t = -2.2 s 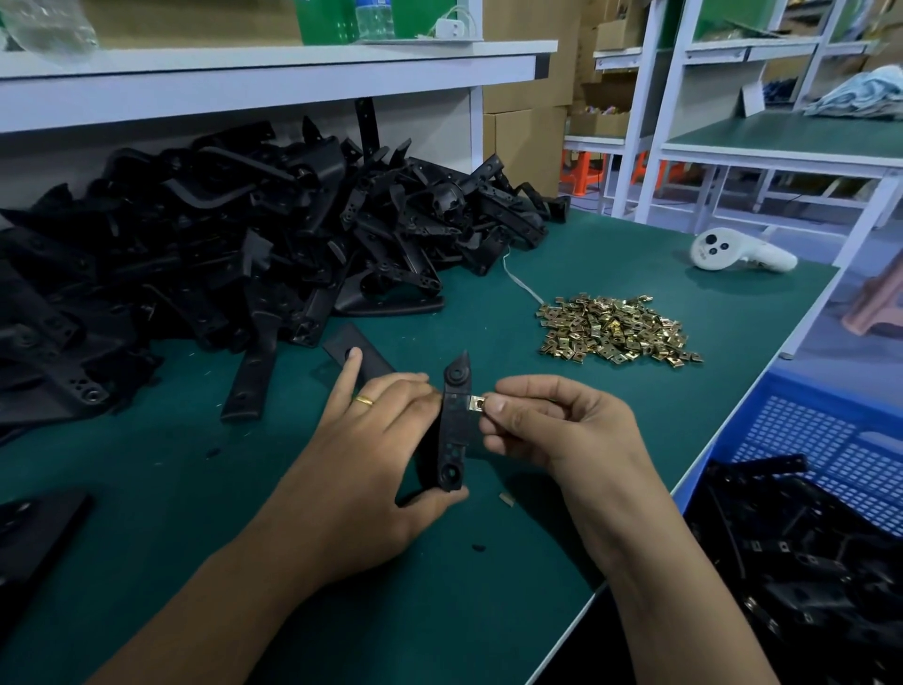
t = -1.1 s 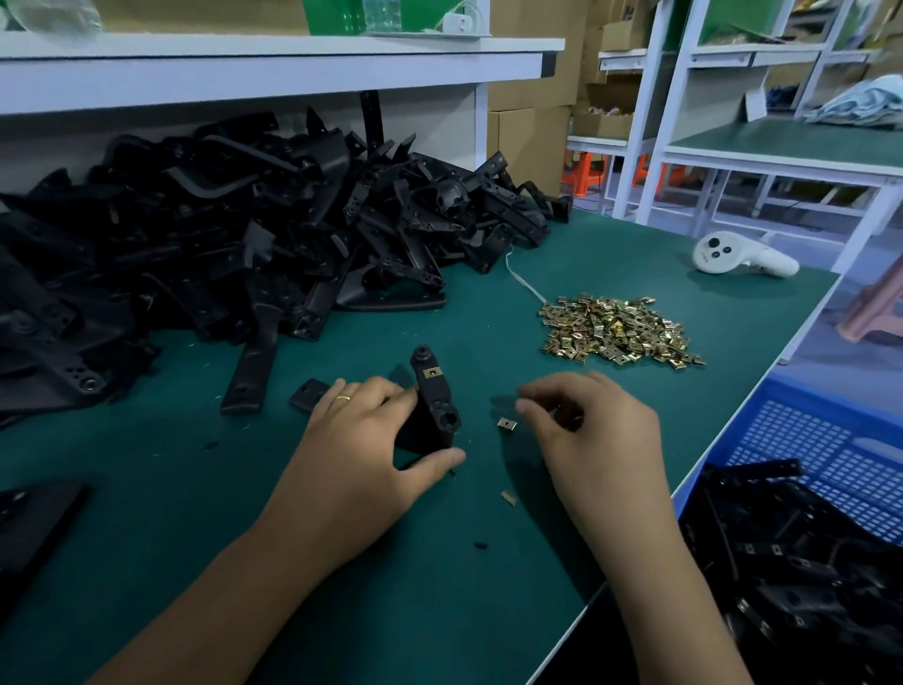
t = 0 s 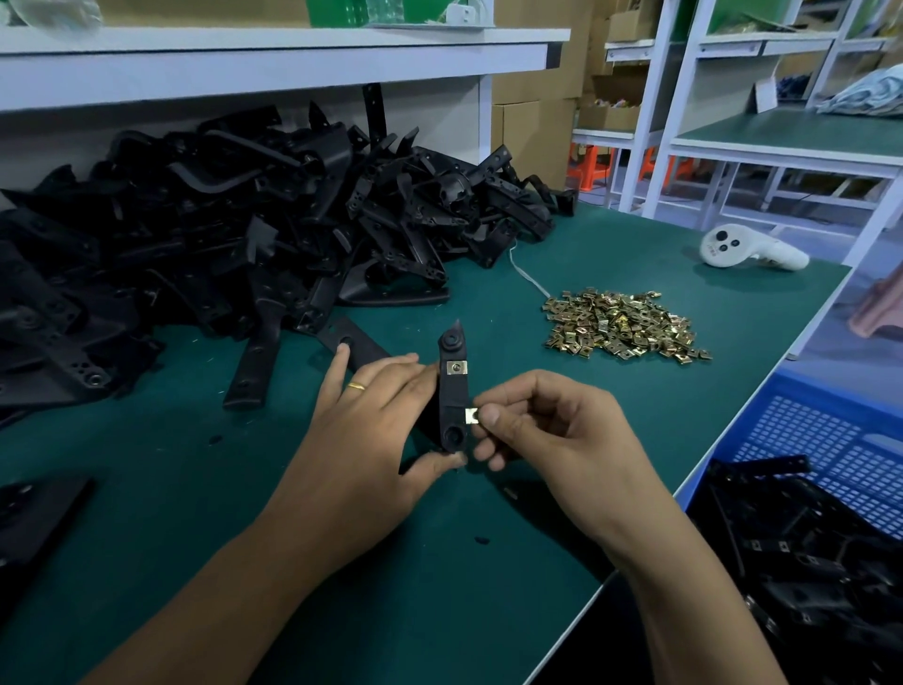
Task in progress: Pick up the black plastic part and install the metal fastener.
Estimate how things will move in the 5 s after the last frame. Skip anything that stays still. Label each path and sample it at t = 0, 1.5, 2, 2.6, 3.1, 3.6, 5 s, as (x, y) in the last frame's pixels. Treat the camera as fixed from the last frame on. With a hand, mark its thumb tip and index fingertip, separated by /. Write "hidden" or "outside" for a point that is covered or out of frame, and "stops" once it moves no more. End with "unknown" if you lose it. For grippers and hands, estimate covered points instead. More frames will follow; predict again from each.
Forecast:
black plastic bracket: (435, 393) (511, 329) hidden hidden hidden hidden hidden
black plastic bracket: (260, 347) (260, 347) (260, 347) (366, 376) (453, 412) (468, 422) (466, 421)
brass clip fastener: (473, 415) (554, 350) hidden hidden hidden hidden hidden
brass clip fastener: hidden hidden hidden (564, 402) (536, 390) (531, 385) (487, 401)
left hand: (464, 455)/(446, 372) (423, 389)/(366, 285) (356, 375)/(349, 345) (349, 415)/(319, 425) (426, 438)/(456, 382) (447, 444)/(471, 362) (439, 439)/(461, 364)
right hand: (488, 412)/(484, 414) (565, 364)/(581, 346) (554, 379)/(545, 384) (570, 406)/(570, 397) (534, 406)/(534, 384) (535, 401)/(539, 386) (496, 400)/(553, 408)

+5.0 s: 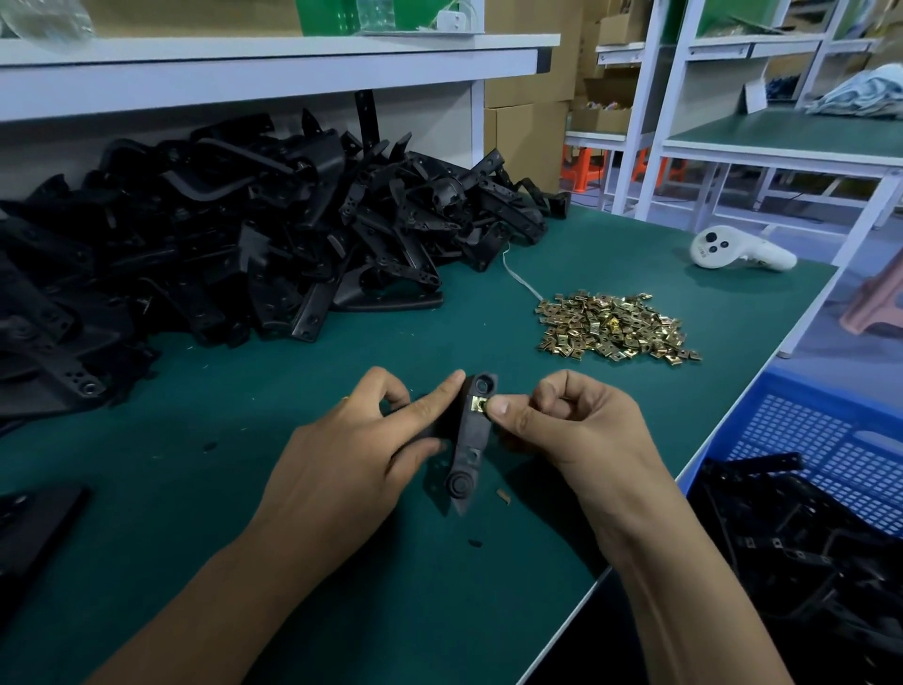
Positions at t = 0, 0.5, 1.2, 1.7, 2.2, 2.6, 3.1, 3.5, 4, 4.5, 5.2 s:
black plastic bracket: (457, 427) (444, 417) (444, 420) (443, 417) (443, 416) (433, 405) (420, 392) (427, 397) (430, 398) (461, 383) hidden
brass clip fastener: (478, 405) (472, 395) (471, 395) (470, 393) (469, 392) (458, 376) (441, 358) (449, 366) (450, 376) (496, 368) hidden
brass clip fastener: hidden hidden hidden hidden hidden (511, 411) (472, 406) (460, 417) (441, 427) hidden hidden
left hand: (432, 444)/(452, 369) (432, 441)/(439, 371) (431, 443)/(440, 376) (432, 443)/(443, 378) (431, 442)/(440, 377) (422, 435)/(431, 368) (410, 419)/(415, 352) (413, 421)/(420, 350) (407, 420)/(417, 350) (415, 394)/(409, 320) (388, 393)/(377, 366)
right hand: (487, 405)/(543, 412) (555, 385)/(562, 370) (575, 429)/(570, 421) (585, 429)/(568, 433) (568, 442)/(562, 440) (522, 414)/(511, 402) (482, 409)/(485, 413) (470, 417)/(469, 423) (453, 430)/(453, 435) (483, 407)/(489, 417) (560, 382)/(563, 373)

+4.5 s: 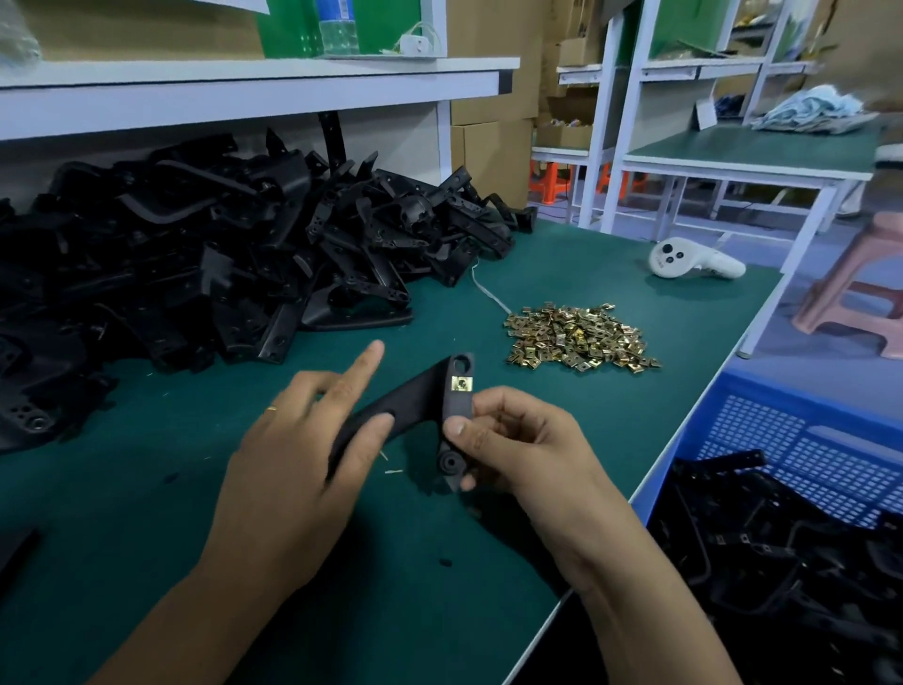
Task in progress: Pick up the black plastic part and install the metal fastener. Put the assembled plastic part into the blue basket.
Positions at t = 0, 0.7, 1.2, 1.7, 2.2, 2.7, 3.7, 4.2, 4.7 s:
black plastic bracket: (281, 329) (281, 329) (281, 329) (278, 301) (328, 267) (345, 429) (407, 435) stops
left hand: (381, 414)/(373, 340) (355, 414)/(345, 386) (313, 395)/(302, 368) (307, 337)/(265, 327) (294, 322)/(286, 324) (316, 449)/(302, 453) (397, 452)/(410, 383) (395, 456)/(407, 389) (396, 458)/(405, 389)
right hand: (449, 424)/(457, 433) (526, 394)/(529, 385) (504, 409)/(506, 403) (512, 408)/(511, 408) (515, 403)/(510, 405) (490, 420)/(502, 393) (524, 407)/(514, 393) (518, 403)/(514, 405) (513, 415)/(505, 408)

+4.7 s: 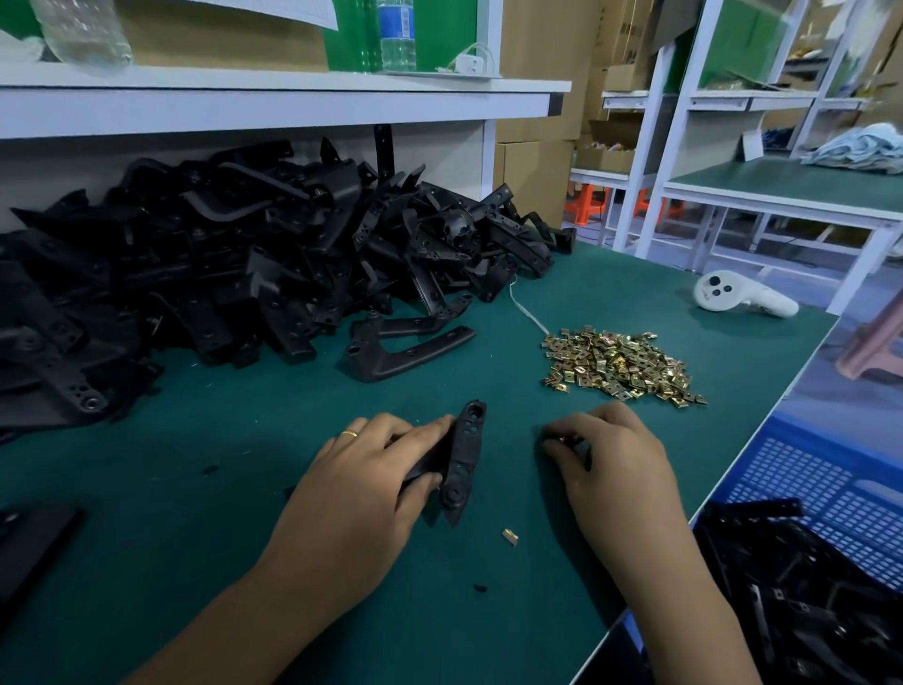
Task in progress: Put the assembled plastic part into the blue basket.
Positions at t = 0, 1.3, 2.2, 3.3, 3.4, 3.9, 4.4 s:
black plastic bracket: (449, 456) (457, 463) (450, 450) (443, 436) stops
brass clip fastener: (569, 439) (495, 441) (476, 420) (467, 407) (464, 405) (465, 411) (463, 412)
brass clip fastener: hidden hidden hidden (546, 437) (548, 462) (559, 614) hidden
left hand: (434, 473)/(447, 404) (432, 475)/(478, 410) (437, 462)/(453, 395) (426, 459)/(434, 396) stops
right hand: (552, 441)/(544, 432) (508, 451)/(493, 451) (572, 414)/(566, 402) (537, 440)/(531, 433) (531, 450)/(523, 438) (544, 523)/(541, 512) (551, 632)/(560, 584)

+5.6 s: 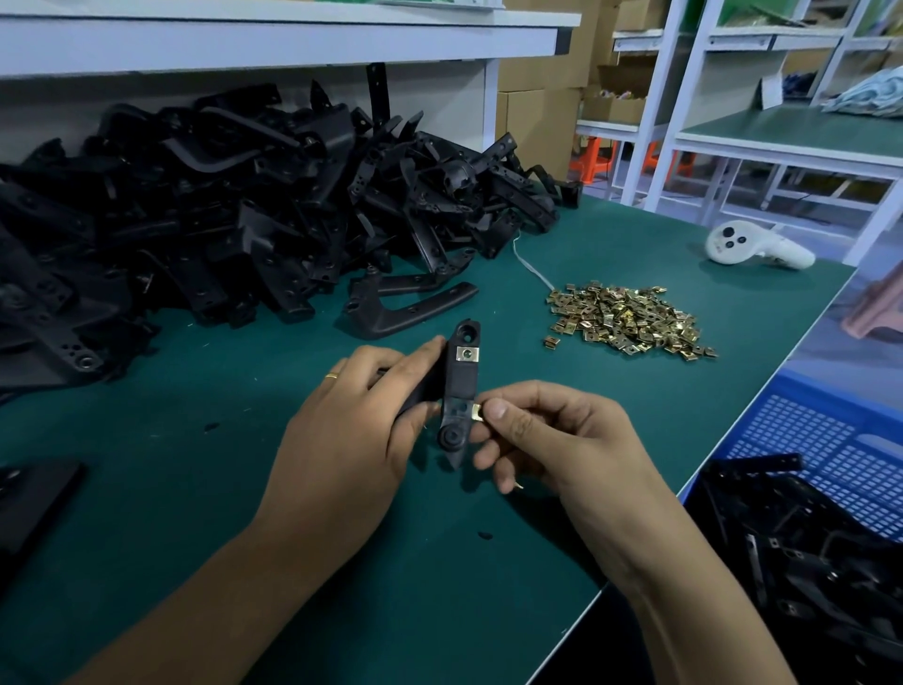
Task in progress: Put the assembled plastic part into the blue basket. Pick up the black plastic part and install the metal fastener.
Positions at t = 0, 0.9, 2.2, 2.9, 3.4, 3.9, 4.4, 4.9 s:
black plastic bracket: (447, 386) (441, 399) outside hidden hidden hidden hidden hidden
black plastic bracket: (401, 316) (401, 316) (401, 316) (401, 316) (401, 316) (292, 342) (409, 415) (445, 409)
brass clip fastener: (467, 354) (459, 371) outside hidden hidden hidden hidden hidden
brass clip fastener: (478, 412) (458, 423) hidden hidden hidden hidden hidden hidden
left hand: (422, 404)/(432, 338) (415, 415)/(429, 347) (442, 395)/(425, 334) (431, 387)/(423, 382) (402, 355)/(389, 298) (285, 315)/(278, 302) (391, 423)/(407, 334) (410, 436)/(438, 377)
right hand: (492, 407)/(475, 418) (472, 420)/(488, 418) outside (891, 365)/(868, 397) (596, 405)/(585, 384) (535, 363)/(537, 336) (571, 376)/(565, 357) (569, 394)/(576, 376)

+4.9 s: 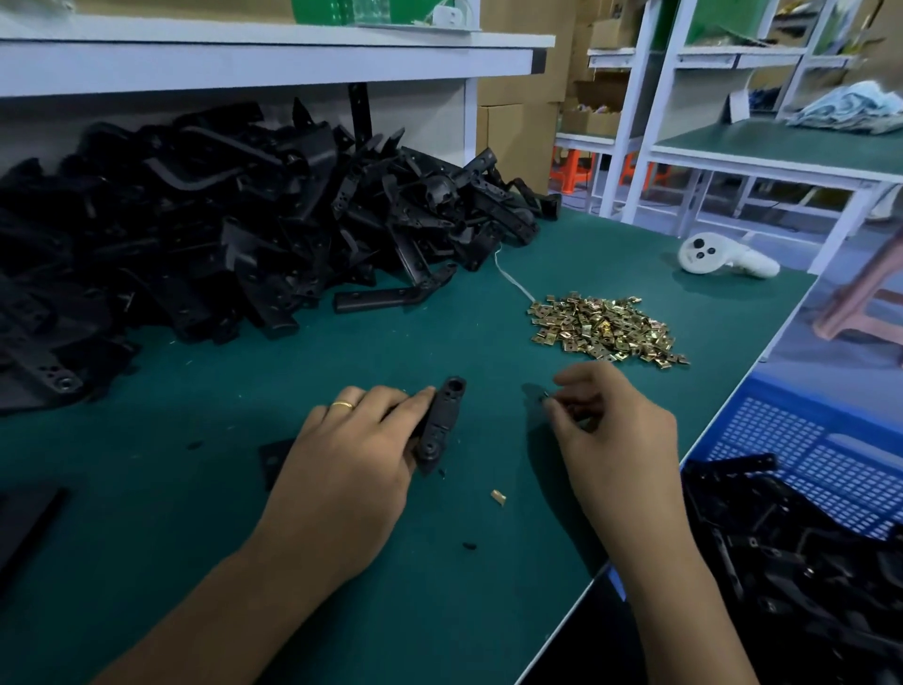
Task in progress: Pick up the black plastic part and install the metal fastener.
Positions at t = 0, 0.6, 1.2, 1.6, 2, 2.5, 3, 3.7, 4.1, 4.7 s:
black plastic bracket: (430, 421) (429, 421) (429, 419) (438, 416) (442, 404) (443, 410) (458, 441) (445, 403) (439, 398) (438, 402)
brass clip fastener: hidden hidden (562, 397) (551, 386) (489, 384) (482, 387) (497, 416) (462, 375) stops
brass clip fastener: hidden (526, 417) (526, 417) hidden hidden hidden hidden hidden (512, 401) (468, 424)
left hand: (396, 450)/(422, 391) (400, 438)/(422, 385) (401, 433)/(426, 379) (416, 434)/(435, 368) (422, 419)/(433, 341) (417, 417)/(440, 343) (438, 447)/(482, 368) (418, 426)/(436, 345) (411, 416)/(424, 333) (415, 411)/(427, 334)
right hand: (550, 404)/(556, 386) (542, 421)/(565, 401) (575, 378)/(571, 391) (564, 383)/(551, 378) (505, 389)/(493, 389) (499, 396)/(484, 396) (507, 423)/(493, 349) (532, 404)/(531, 391) (528, 408)/(514, 392) (485, 434)/(473, 426)

